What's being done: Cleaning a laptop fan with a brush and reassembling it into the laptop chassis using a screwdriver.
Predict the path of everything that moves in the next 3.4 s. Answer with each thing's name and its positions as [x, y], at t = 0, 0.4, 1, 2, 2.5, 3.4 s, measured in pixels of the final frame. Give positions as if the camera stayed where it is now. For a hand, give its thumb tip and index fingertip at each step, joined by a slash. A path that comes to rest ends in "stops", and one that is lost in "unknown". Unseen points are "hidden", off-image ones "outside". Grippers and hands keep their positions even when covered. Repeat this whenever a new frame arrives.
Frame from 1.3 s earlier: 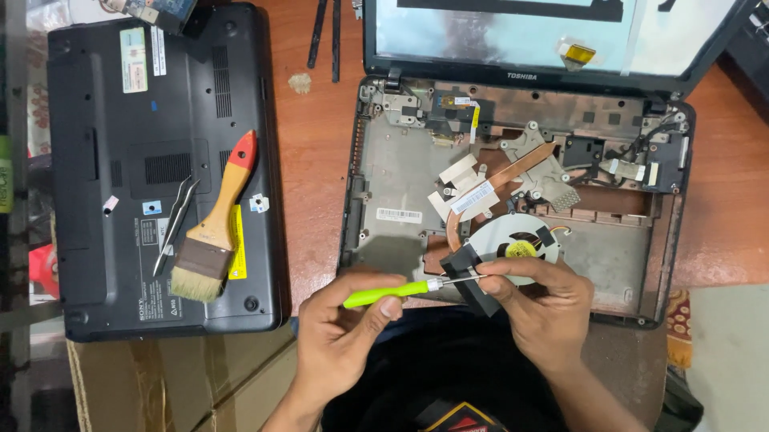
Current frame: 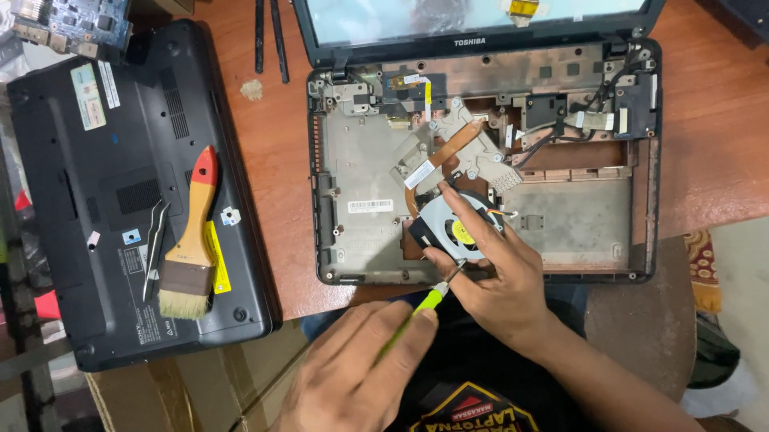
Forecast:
lime green screwdriver: [424, 306] [419, 304] [419, 297] [412, 289] [240, 224] [335, 283]
left hand: [422, 336]/[429, 318] [418, 330]/[424, 297] [426, 332]/[428, 303] [413, 316]/[413, 284] [238, 231]/[245, 212] [330, 286]/[332, 270]
right hand: [433, 246]/[448, 197] [432, 248]/[444, 201] [430, 250]/[448, 201] [433, 256]/[452, 195] [436, 240]/[459, 184] [444, 248]/[445, 223]

